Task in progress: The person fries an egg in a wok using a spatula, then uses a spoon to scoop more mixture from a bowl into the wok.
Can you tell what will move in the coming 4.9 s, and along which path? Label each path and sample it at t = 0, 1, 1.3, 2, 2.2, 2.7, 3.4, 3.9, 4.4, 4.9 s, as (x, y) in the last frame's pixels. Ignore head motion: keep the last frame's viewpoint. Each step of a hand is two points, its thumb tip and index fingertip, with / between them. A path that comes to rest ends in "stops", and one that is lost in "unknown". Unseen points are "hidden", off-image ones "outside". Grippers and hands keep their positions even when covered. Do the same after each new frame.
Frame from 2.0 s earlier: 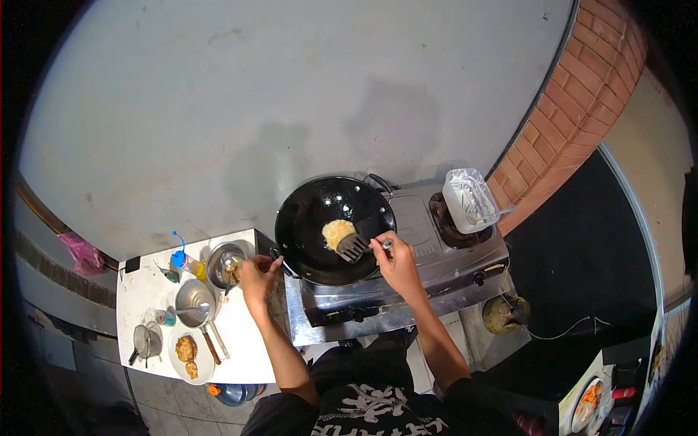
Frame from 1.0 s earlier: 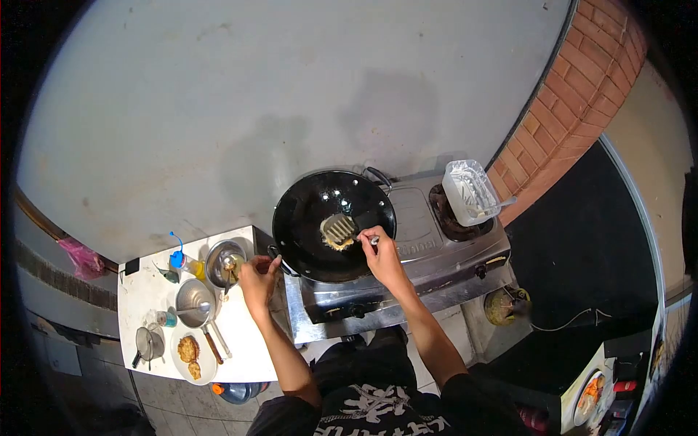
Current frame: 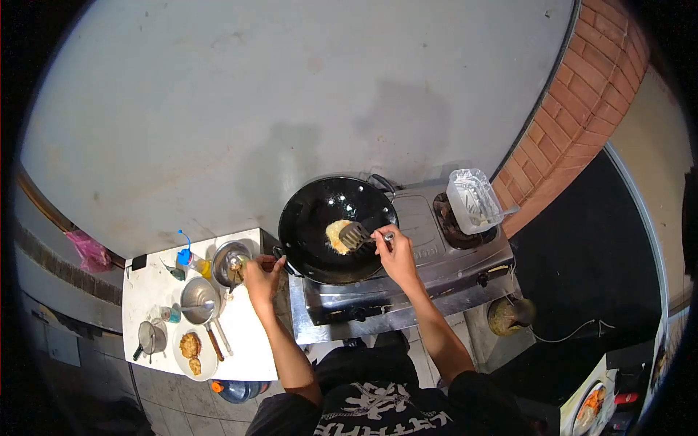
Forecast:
black slotted spatula: (361, 237) (361, 238) (365, 232) (353, 235) (353, 236) (355, 234) (359, 225) (362, 212) (373, 210) (367, 225)
right hand: (375, 233)/(378, 236) (371, 243)/(376, 242) (377, 237)/(378, 236) (366, 234)/(368, 233) (366, 235)/(369, 235) (367, 236)/(370, 236) (370, 225)/(373, 224) (378, 212)/(379, 213) (392, 215)/(392, 213) (381, 225)/(380, 224)

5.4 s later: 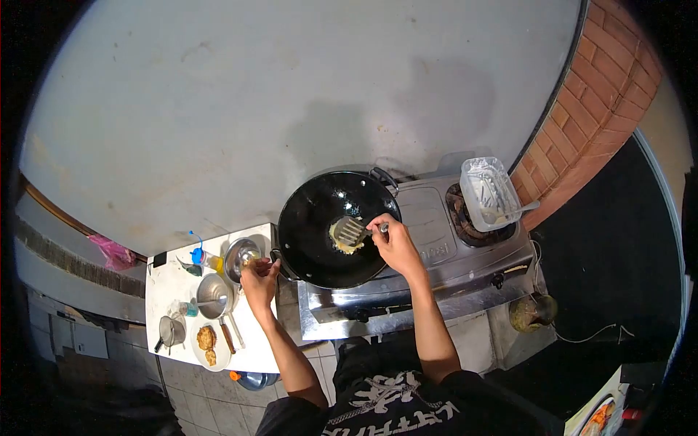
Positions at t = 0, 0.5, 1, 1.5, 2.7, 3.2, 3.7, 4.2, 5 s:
black slotted spatula: (358, 230) (363, 225) (369, 225) (368, 227) (366, 224) (367, 225) (367, 228) (375, 219) (373, 215)
right hand: (373, 230)/(373, 227) (377, 225)/(378, 221) (396, 214)/(393, 215) (396, 210)/(395, 214) (374, 229)/(374, 222) (375, 220)/(380, 218) (375, 219)/(383, 219) (390, 214)/(395, 212) (385, 217)/(384, 213)

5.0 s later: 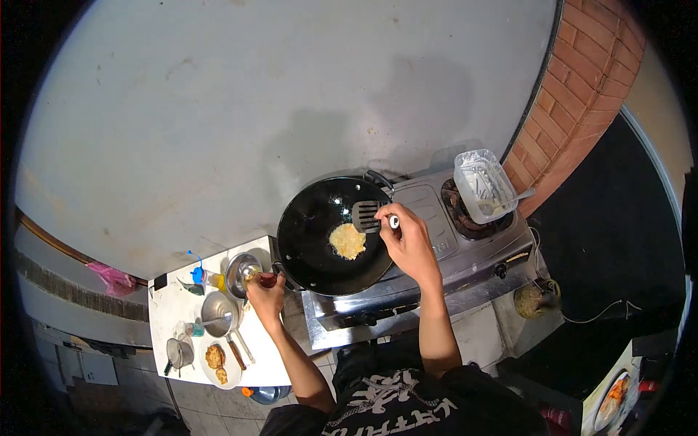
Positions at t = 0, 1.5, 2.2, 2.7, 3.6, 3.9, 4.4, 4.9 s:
black slotted spatula: (373, 218) (363, 220) (357, 245) (355, 244) (354, 236) (353, 238) (351, 237) (355, 228)
right hand: (385, 220)/(384, 215) (367, 203)/(375, 203) (372, 240)/(381, 248) (368, 239)/(374, 246) (365, 227)/(372, 237) (364, 237)/(368, 244) (358, 236)/(363, 240) (365, 223)/(370, 229)

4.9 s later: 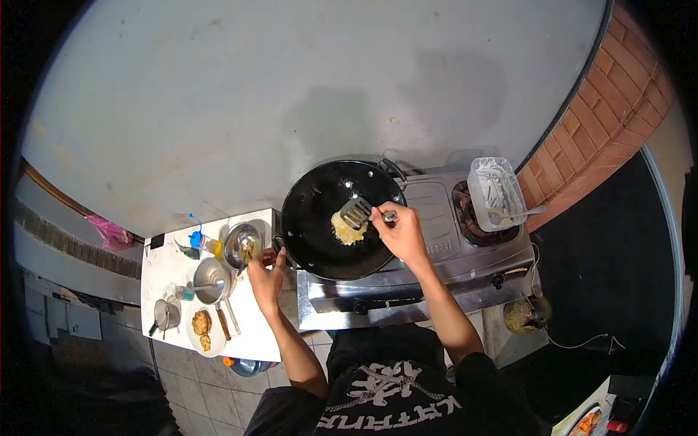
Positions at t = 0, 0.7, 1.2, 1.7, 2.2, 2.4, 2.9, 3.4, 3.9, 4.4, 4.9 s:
black slotted spatula: (363, 215) (358, 227) (358, 230) (357, 228) (357, 228) (358, 229) (357, 228) (356, 228) (357, 228) (357, 227) (364, 219)
right hand: (374, 212)/(378, 218) (366, 226)/(370, 234) (368, 227)/(374, 234) (367, 224)/(372, 231) (366, 228)/(376, 227) (366, 229)/(375, 228) (367, 227)/(374, 231) (366, 227)/(373, 230) (366, 227)/(373, 230) (370, 221)/(371, 229) (380, 208)/(378, 221)

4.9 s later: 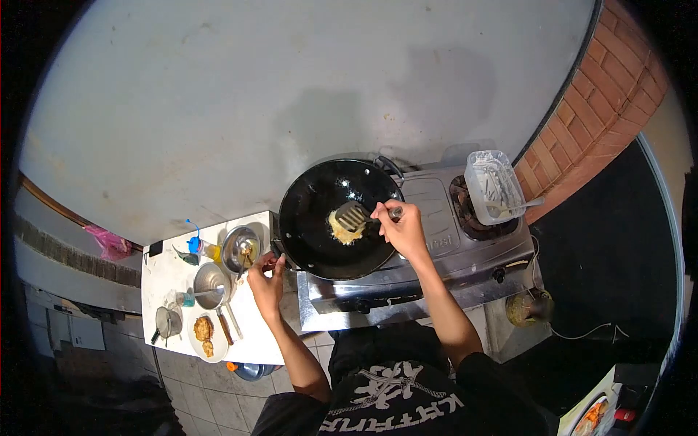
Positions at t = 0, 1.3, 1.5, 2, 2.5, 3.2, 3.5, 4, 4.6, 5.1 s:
black slotted spatula: (362, 217) (366, 228) (369, 229) (384, 218) (382, 219) (360, 207) (354, 207) (374, 193) (375, 190) (376, 186)
right hand: (377, 205)/(376, 219) (383, 222)/(387, 230) (387, 221)/(386, 232) (396, 211)/(400, 219) (381, 204)/(393, 208) (357, 216)/(362, 205) (356, 213)/(363, 204) (372, 199)/(378, 191) (368, 193)/(377, 189) (391, 189)/(391, 185)

